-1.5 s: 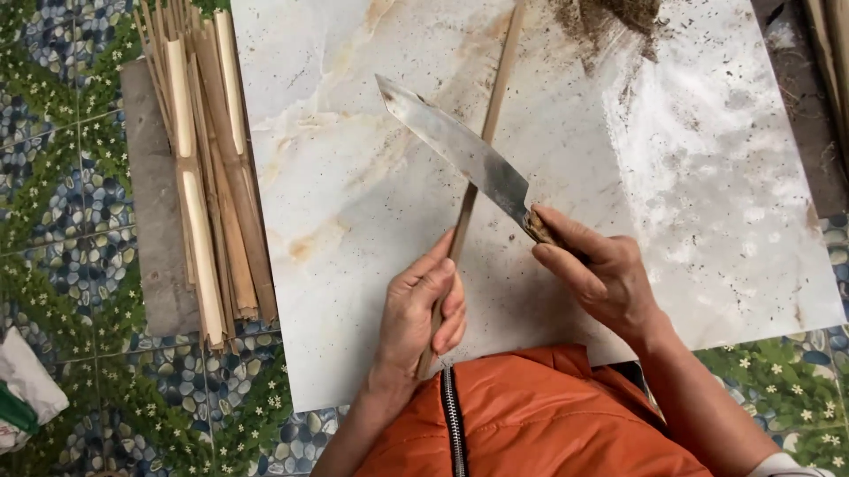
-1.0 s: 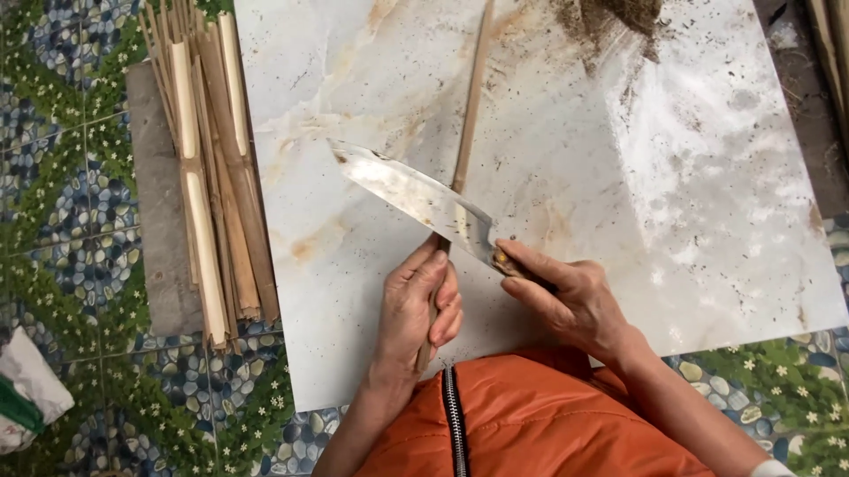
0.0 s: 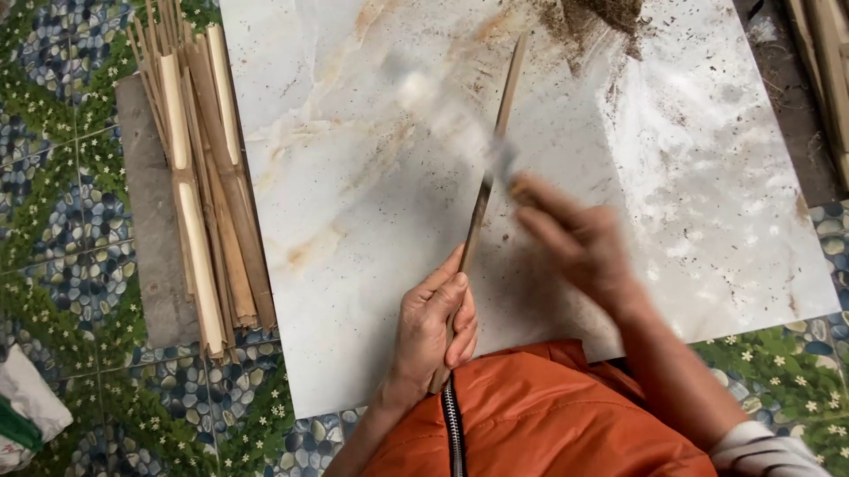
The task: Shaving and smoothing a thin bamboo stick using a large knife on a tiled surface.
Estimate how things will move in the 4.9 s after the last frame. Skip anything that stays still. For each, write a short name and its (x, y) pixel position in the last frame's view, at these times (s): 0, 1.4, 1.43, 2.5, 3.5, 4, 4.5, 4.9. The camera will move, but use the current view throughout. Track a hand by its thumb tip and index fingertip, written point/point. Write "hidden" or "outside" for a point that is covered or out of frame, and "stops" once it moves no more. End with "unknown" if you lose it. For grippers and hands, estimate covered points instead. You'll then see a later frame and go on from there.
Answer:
thin bamboo stick: (479, 209) (433, 183) (434, 183) (437, 185) (453, 188) (460, 190) (448, 190) (452, 192)
large steel knife: (486, 148) (457, 236) (457, 233) (461, 233) (466, 198) (463, 187) (455, 227) (465, 217)
left hand: (461, 278)/(470, 243) (422, 253)/(438, 221) (424, 256)/(438, 222) (426, 250)/(439, 219) (443, 262)/(446, 227) (447, 270)/(443, 235) (439, 266)/(444, 236) (446, 263)/(447, 232)
right hand: (519, 217)/(519, 178) (527, 301)/(516, 257) (525, 296)/(515, 253) (526, 302)/(519, 261) (522, 273)/(515, 233) (513, 261)/(507, 224) (515, 299)/(508, 261) (518, 290)/(513, 249)

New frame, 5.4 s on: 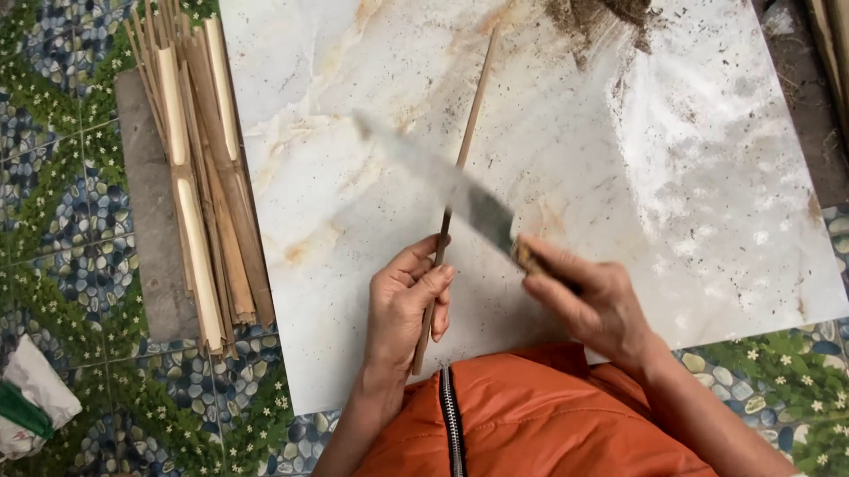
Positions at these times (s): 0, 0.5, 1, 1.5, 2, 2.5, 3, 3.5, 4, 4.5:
thin bamboo stick: (451, 196) (446, 189) (452, 187) (462, 200) (463, 207) (434, 190) (448, 189) (459, 196) (455, 201) (460, 196)
large steel knife: (471, 203) (470, 201) (474, 188) (497, 160) (491, 175) (442, 231) (457, 232) (461, 193) (471, 203) (476, 194)
left hand: (449, 268)/(451, 240) (450, 266)/(443, 227) (452, 270)/(445, 227) (460, 282)/(449, 237) (461, 286)/(451, 236) (440, 267)/(437, 230) (446, 265)/(460, 253) (452, 274)/(457, 240) (445, 269)/(454, 238) (453, 270)/(449, 229)
right hand: (526, 286)/(520, 242) (524, 282)/(518, 239) (523, 271)/(522, 229) (544, 247)/(545, 205) (540, 255)/(538, 215) (510, 296)/(499, 256) (525, 307)/(518, 267) (522, 269)/(515, 228) (529, 282)/(518, 244) (525, 265)/(519, 229)

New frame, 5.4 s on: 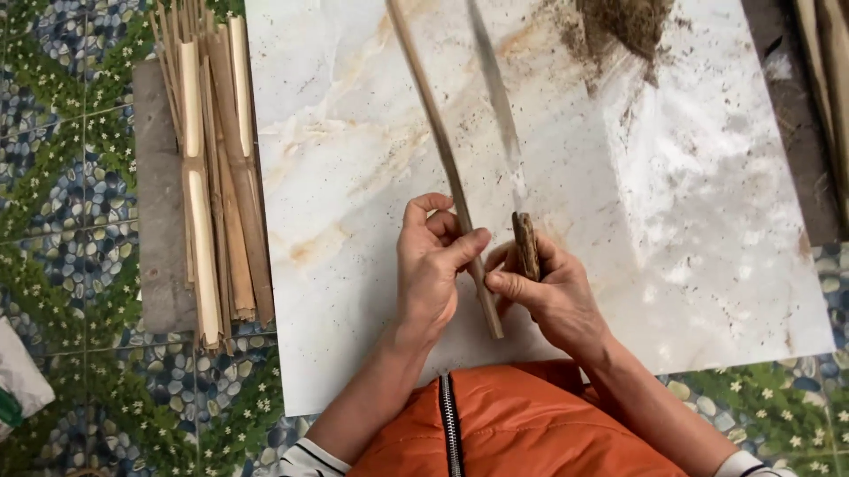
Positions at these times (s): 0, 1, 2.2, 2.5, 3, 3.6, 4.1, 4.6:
thin bamboo stick: (448, 162) (421, 184) (483, 177) (523, 131) (514, 95) stops
large steel knife: (509, 143) (538, 110) outside outside outside outside outside outside
left hand: (490, 233)/(451, 204) (444, 191)/(445, 187) (493, 149)/(507, 164) (527, 136)/(550, 141) (519, 115)/(512, 126) (512, 111)/(513, 127) (507, 121)/(514, 122) (503, 120)/(515, 121)
right hand: (479, 276)/(494, 267) (555, 257)/(559, 223) (489, 91)/(521, 64) (535, 33)/(573, 7) (499, 72)/(539, 44) (497, 62)/(539, 42) (507, 54)/(546, 38) (517, 63)/(545, 56)

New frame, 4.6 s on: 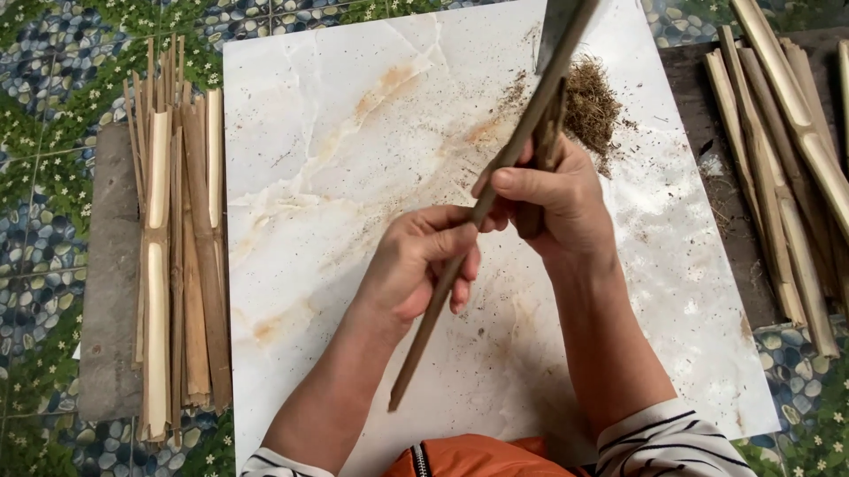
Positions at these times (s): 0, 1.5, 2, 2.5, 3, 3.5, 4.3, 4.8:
thin bamboo stick: (483, 205) (493, 234) (513, 241) (446, 233) (422, 252) (427, 259) (430, 269) (428, 271)
large steel knife: (554, 53) (541, 60) (558, 61) (576, 134) (493, 270) (467, 323) (468, 303) (459, 298)
left hand: (477, 226)/(488, 225) (493, 243)/(509, 243) (511, 245)/(530, 253) (439, 235)/(455, 237) (420, 265)/(425, 273) (416, 278)/(423, 266) (420, 299)/(429, 283) (420, 301)/(431, 281)
right hand: (490, 179)/(515, 172) (504, 172)/(525, 168) (516, 179)/(537, 171) (520, 244)/(535, 233) (531, 370)/(532, 354) (530, 400)/(518, 366) (526, 373)/(514, 346) (511, 364)/(504, 343)

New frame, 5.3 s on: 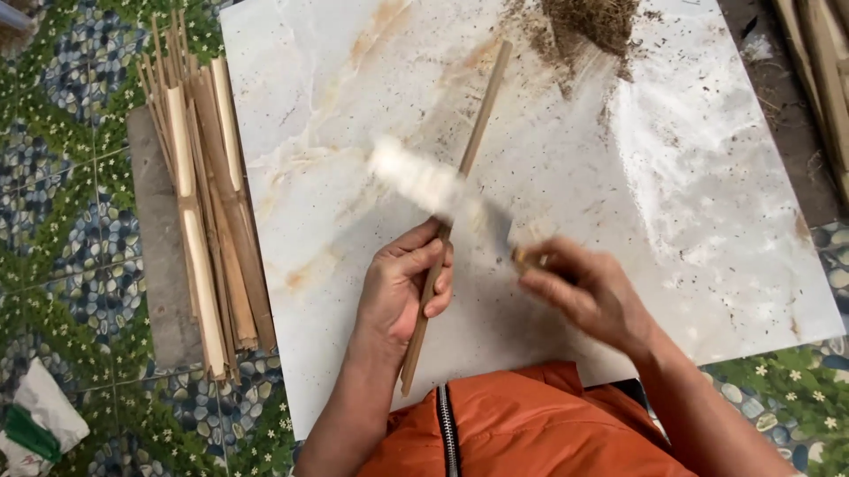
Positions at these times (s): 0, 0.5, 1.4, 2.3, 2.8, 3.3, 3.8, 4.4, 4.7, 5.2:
thin bamboo stick: (448, 219) (443, 218) (437, 221) (438, 218) (441, 228) (427, 239) (434, 249) (429, 260) (420, 266) (419, 265)
large steel knife: (471, 212) (456, 224) (454, 251) (467, 211) (478, 213) (479, 212) (484, 213) (489, 193) (475, 212) (474, 196)
left hand: (441, 246)/(450, 221) (437, 247)/(445, 232) (426, 249)/(440, 235) (427, 243)/(438, 215) (430, 254)/(446, 227) (420, 253)/(441, 220) (428, 260)/(448, 230) (423, 273)/(447, 247) (421, 272)/(441, 251) (413, 273)/(429, 242)
right hand: (520, 280)/(514, 256) (511, 286)/(507, 271) (516, 309)/(513, 294) (511, 275)/(511, 258) (532, 275)/(529, 263) (537, 270)/(534, 260) (542, 263)/(537, 255) (542, 245)/(540, 235) (532, 265)/(531, 253) (532, 254)/(530, 243)

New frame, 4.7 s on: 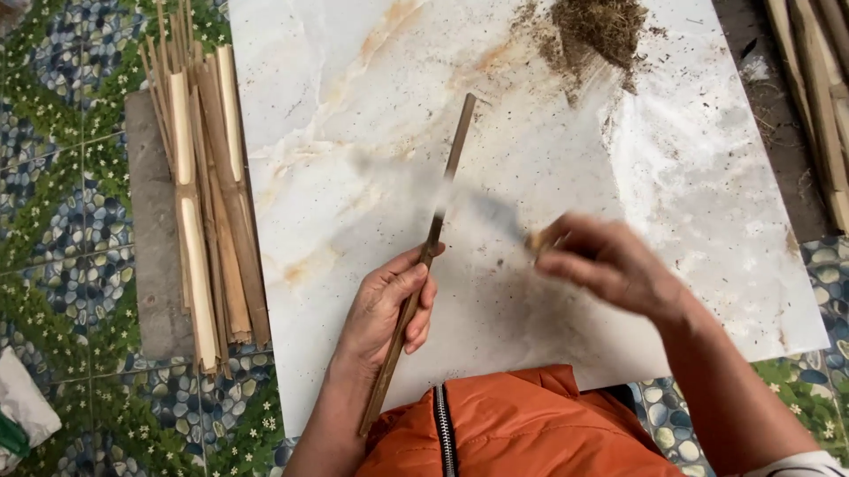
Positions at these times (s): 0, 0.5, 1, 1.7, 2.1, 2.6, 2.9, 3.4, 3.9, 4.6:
thin bamboo stick: (423, 262) (422, 261) (418, 259) (417, 266) (414, 267) (419, 268) (419, 274) (412, 276) stops
large steel knife: (480, 211) (480, 195) (491, 180) (463, 254) (482, 195) (497, 174) (485, 196) (457, 242) (458, 246) (506, 158)
left hand: (424, 268)/(444, 249) (416, 269)/(433, 239) (415, 261)/(437, 239) (413, 271)/(432, 255) (412, 270)/(428, 240) (416, 272)/(430, 241) (416, 275)/(431, 246) (419, 269)/(434, 238) (415, 268)/(434, 270) (414, 262)/(437, 241)
right hand: (535, 265)/(533, 253) (535, 254)/(533, 243) (539, 244)/(542, 230) (527, 302)/(527, 292) (537, 248)/(534, 236) (549, 233)/(545, 224) (534, 245)/(534, 234) (516, 287)/(516, 278) (523, 292)/(523, 283) (541, 231)/(543, 226)

